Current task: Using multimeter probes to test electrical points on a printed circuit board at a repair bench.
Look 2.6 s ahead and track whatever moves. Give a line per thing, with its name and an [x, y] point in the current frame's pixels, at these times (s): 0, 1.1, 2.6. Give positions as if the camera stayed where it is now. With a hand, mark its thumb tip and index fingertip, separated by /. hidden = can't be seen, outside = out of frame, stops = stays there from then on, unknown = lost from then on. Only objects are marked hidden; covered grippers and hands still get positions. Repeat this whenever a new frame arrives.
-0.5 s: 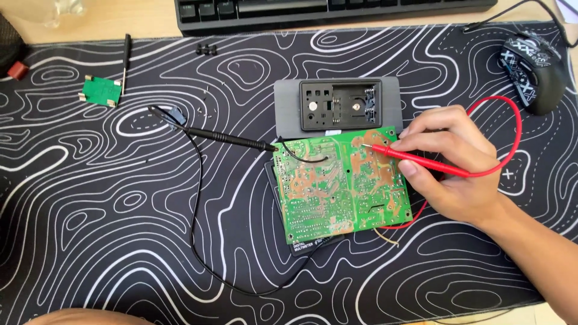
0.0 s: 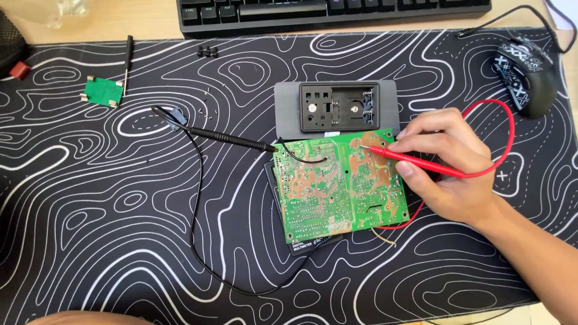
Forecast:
left hand: outside [269, 138]/[267, 170] [267, 137]/[265, 177]

